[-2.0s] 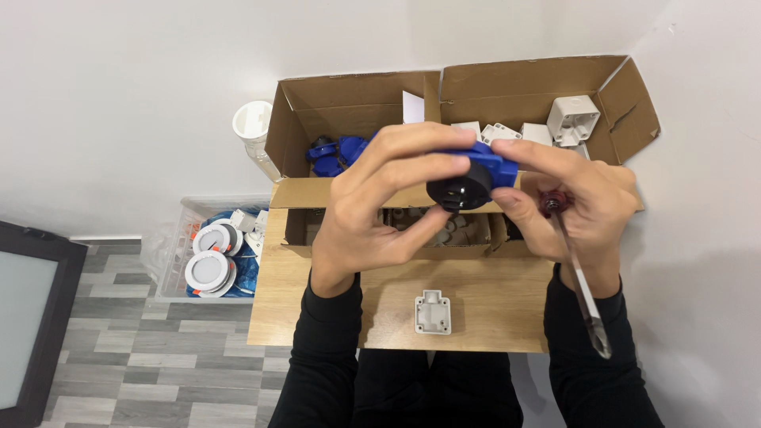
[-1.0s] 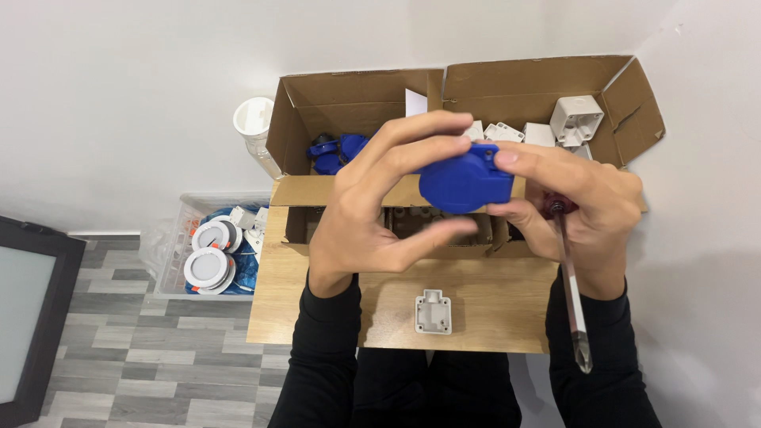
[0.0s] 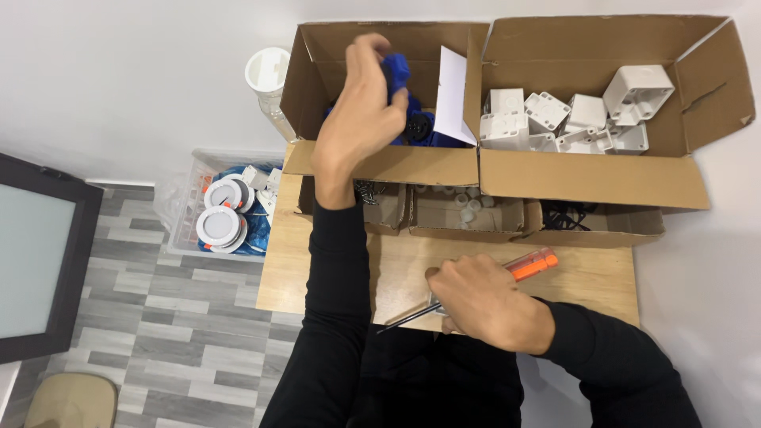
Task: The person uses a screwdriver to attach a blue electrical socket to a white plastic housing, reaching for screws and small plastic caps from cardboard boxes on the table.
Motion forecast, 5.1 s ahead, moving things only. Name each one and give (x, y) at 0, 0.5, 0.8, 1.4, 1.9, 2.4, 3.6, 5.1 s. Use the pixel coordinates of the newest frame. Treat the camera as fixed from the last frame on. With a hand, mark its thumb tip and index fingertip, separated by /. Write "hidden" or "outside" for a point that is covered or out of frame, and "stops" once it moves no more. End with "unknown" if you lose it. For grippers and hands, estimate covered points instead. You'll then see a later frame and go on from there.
blue socket with black back: (394, 74) (407, 106) stops
empty white plastic housing: (436, 302) (437, 298) (456, 251) (565, 189) (565, 199) (550, 191) (539, 191) (546, 192)
orange-handled screwdriver: (482, 285) (474, 286) (516, 264) (641, 268) (662, 288) (660, 293) (657, 276) (637, 279)
left hand: (402, 90)/(391, 59) (408, 65)/(398, 24) (449, 90)/(446, 56) (538, 211)/(575, 121) (517, 228)/(583, 109) (513, 256)/(558, 125) (521, 224)/(516, 137) (543, 231)/(528, 153)
right hand: (454, 315)/(453, 291) (453, 321)/(440, 280) (478, 295)/(449, 215) (551, 215)/(599, 176) (551, 240)/(636, 232) (558, 224)/(624, 225) (553, 229)/(623, 189) (564, 217)/(575, 198)

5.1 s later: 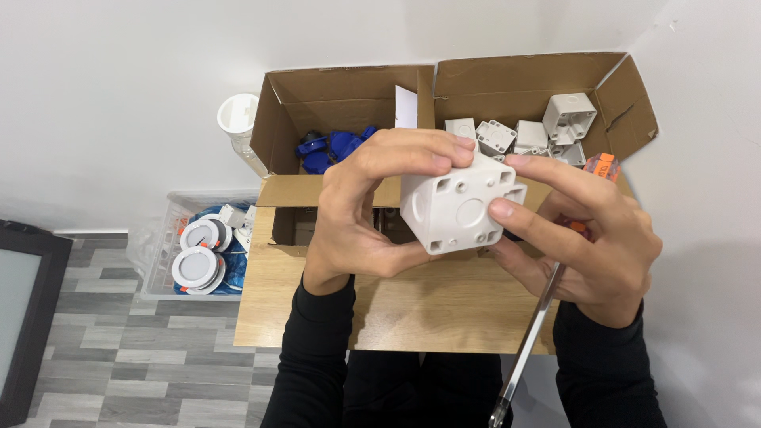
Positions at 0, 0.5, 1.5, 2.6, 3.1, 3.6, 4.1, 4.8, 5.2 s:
empty white plastic housing: (461, 200) (462, 199) (469, 162) (546, 119) (566, 114) hidden hidden hidden hidden
orange-handled screwdriver: (559, 271) (556, 272) (556, 227) (537, 120) (591, 121) (545, 188) (478, 294) (489, 272) (489, 284)
left hand: (470, 234)/(442, 169) (468, 234)/(443, 165) (476, 167)/(489, 127) (440, 131)/(423, 98) (395, 192)/(374, 153) (70, 287)/(69, 269) (240, 257)/(218, 255) (299, 264)/(265, 249) (232, 271)/(220, 261)
right hand: (497, 224)/(501, 206) (500, 224)/(497, 208) (518, 210)/(514, 127) (529, 137)/(541, 99) (559, 121)/(578, 108) (518, 206)/(533, 222) (458, 287)/(444, 286) (488, 268)/(479, 266) (472, 281)/(475, 272)

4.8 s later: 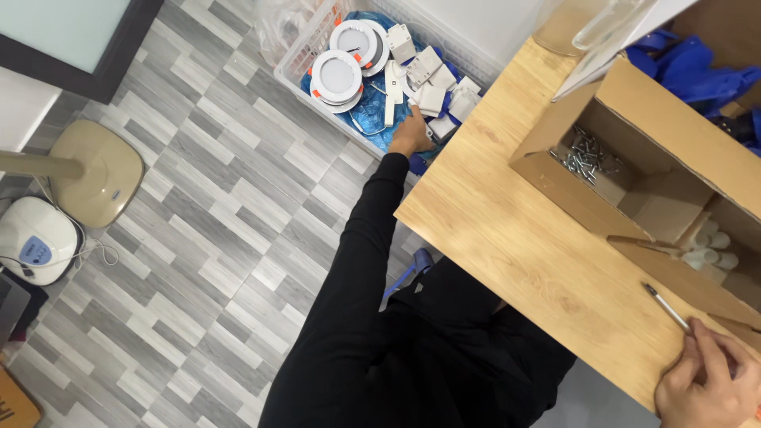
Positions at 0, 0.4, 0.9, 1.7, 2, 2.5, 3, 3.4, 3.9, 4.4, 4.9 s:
orange-handled screwdriver: (686, 327) (696, 347) (714, 364) stops
white housing with blue socket attached: hidden (390, 113) (501, 287) (614, 361) (624, 357) (625, 353) (635, 365) (639, 369) (648, 366) (634, 353) (619, 347)
small white plastic cap: hidden hidden hidden (611, 340) (612, 341) (610, 342) (629, 354) (627, 345) (625, 334) (687, 295) (717, 286)
left hand: (436, 147)/(414, 106) (406, 123)/(396, 100) (509, 314)/(482, 248) (646, 386)/(668, 379) (648, 396)/(682, 377) (637, 379)/(641, 366) (650, 379)/(687, 387) (658, 389)/(687, 397) (679, 381)/(688, 367) outside outside
right hand: (704, 330)/(698, 323) (688, 336)/(707, 335) (574, 375)/(610, 365) (589, 353)/(642, 345) (591, 351)/(644, 343) (595, 356)/(652, 342) (602, 358)/(659, 346) (604, 358)/(661, 348) (609, 364)/(671, 353) (609, 362)/(672, 349) (592, 359)/(657, 345)

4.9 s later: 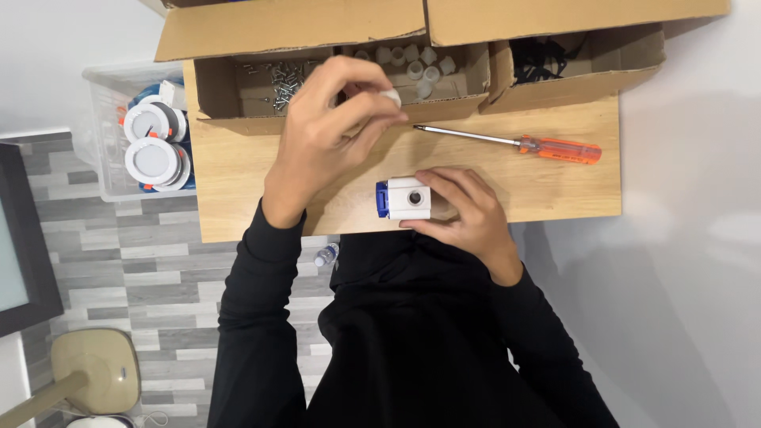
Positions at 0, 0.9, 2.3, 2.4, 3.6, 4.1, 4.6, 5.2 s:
orange-handled screwdriver: (511, 141) (511, 141) (511, 141) (511, 141) (521, 167) (525, 236) (508, 234) (502, 236)
white housing with blue socket attached: (403, 199) (404, 200) (404, 200) (404, 199) (375, 195) (373, 208) stops
small white plastic cap: (390, 99) (380, 87) (384, 79) (382, 63) (369, 96) stops
left hand: (406, 110)/(391, 110) (370, 92)/(376, 88) (388, 101)/(372, 97) (371, 91)/(381, 88) (372, 225)/(386, 176) (392, 230)/(371, 192) stops
right hand: (399, 223)/(420, 174) (399, 221)/(420, 175) (400, 221)/(421, 175) (400, 222)/(421, 176) (549, 188)/(567, 175) (587, 241)/(585, 233) (567, 242)/(565, 234) (549, 248)/(549, 233)

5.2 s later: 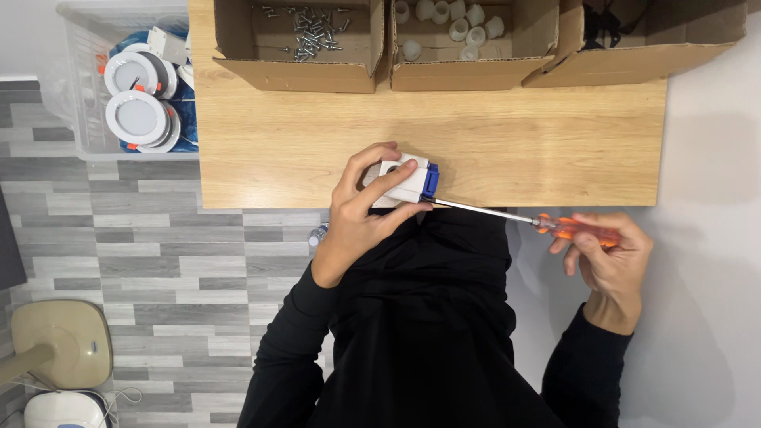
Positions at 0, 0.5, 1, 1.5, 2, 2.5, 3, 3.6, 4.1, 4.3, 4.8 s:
right hand: (579, 235)/(580, 219) (585, 221)/(571, 219) (586, 230)/(571, 219) (593, 244)/(584, 218) (573, 244)/(591, 222) (572, 245)/(585, 228) (576, 230)/(584, 215) (582, 229)/(582, 221) (590, 220)/(574, 222) (582, 239)/(588, 230) (580, 238)/(591, 227)

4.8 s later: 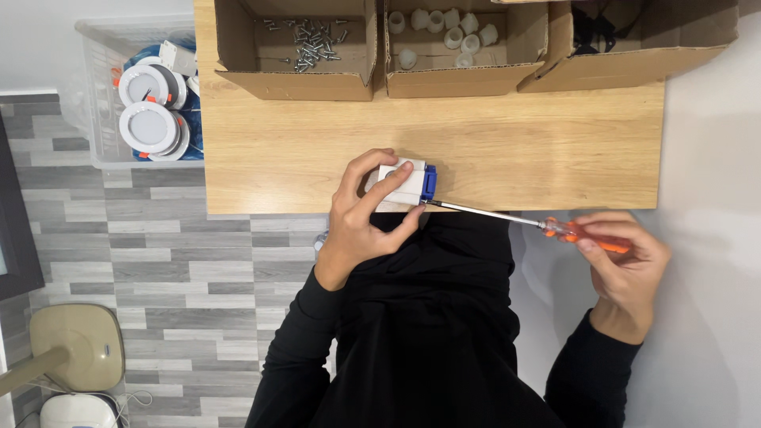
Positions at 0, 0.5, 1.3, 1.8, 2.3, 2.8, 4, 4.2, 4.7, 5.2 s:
orange-handled screwdriver: (535, 224) (533, 224) (549, 225) (569, 222) (587, 198) (617, 181) (542, 211) (540, 213) (537, 216) (536, 220)
small metal screw: (427, 201) (427, 202) (439, 199) (350, 73) hidden hidden hidden hidden hidden hidden
left hand: (421, 200)/(409, 166) (418, 198)/(409, 167) (437, 196)/(436, 192) (347, 78)/(341, 76) (402, 168)/(391, 142) (439, 215)/(418, 165) (442, 212)/(437, 178) stops
right hand: (578, 242)/(589, 231) (580, 238)/(585, 224) (599, 251)/(608, 245) (624, 255)/(631, 242) (628, 237)/(649, 223) (678, 209)/(648, 191) (627, 212)/(612, 214) (610, 210)/(590, 230) (584, 240)/(600, 228) (583, 234)/(587, 228)

